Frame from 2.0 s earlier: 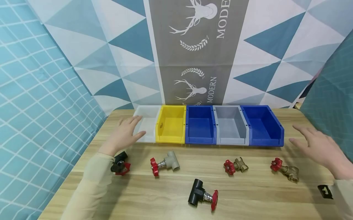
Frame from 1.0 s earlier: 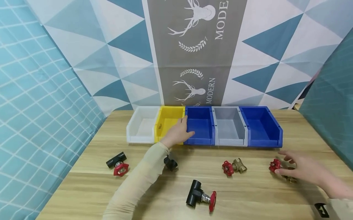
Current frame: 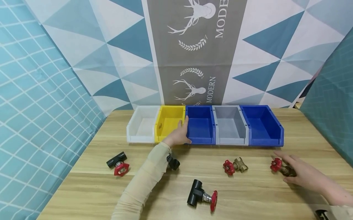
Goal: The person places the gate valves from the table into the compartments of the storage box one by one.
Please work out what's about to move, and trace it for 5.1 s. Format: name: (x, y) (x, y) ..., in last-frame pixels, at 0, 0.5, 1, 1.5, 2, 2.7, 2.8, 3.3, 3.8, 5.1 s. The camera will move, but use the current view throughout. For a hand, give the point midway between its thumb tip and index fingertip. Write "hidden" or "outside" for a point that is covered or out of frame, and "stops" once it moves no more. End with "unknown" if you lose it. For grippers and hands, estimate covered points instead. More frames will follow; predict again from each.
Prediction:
brass gate valve with red handwheel and long stem: (283, 167) (283, 168) (283, 167) (282, 166) (280, 162) (275, 145) (274, 142) (270, 133) (266, 126) (259, 128)
right hand: (277, 167) (279, 168) (279, 169) (279, 168) (275, 163) (271, 145) (270, 142) (267, 132) (264, 123) (258, 127)

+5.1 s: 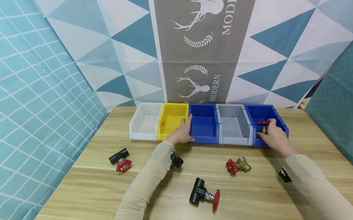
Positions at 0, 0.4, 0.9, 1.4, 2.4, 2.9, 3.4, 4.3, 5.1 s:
right hand: (263, 127) (262, 128) (261, 128) (259, 128) (258, 128) (258, 128) (259, 128) (261, 130) (256, 135)

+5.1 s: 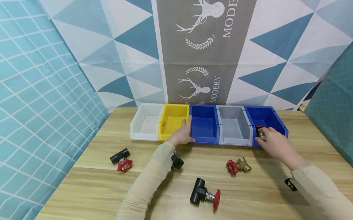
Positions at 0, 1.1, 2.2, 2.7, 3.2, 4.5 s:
right hand: (256, 136) (245, 142) (236, 148) (232, 151) (230, 157) (225, 166)

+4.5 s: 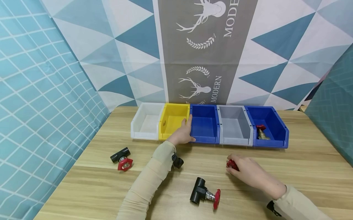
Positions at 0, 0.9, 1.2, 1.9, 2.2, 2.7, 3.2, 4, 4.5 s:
small brass gate valve with red handwheel: (234, 164) (233, 165) (233, 165) (233, 165) (233, 165) (235, 165) (239, 167) stops
right hand: (226, 165) (224, 166) (224, 167) (225, 167) (226, 167) (230, 170) (235, 172) (239, 173) (240, 171)

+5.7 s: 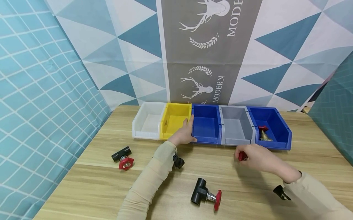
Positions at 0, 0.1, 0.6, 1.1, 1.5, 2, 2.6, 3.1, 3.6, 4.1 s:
small brass gate valve with red handwheel: (243, 156) (243, 153) (242, 144) (240, 137) (239, 134) (238, 132) (236, 130) (233, 131) stops
right hand: (237, 163) (237, 160) (237, 150) (236, 142) (235, 139) (234, 135) (232, 134) (230, 135) stops

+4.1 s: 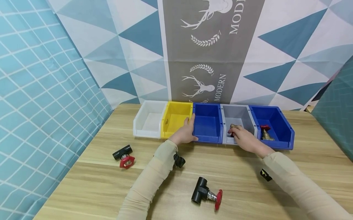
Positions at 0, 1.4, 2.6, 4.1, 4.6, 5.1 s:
right hand: (229, 134) (229, 133) (230, 139) (212, 165) (208, 173) (205, 180)

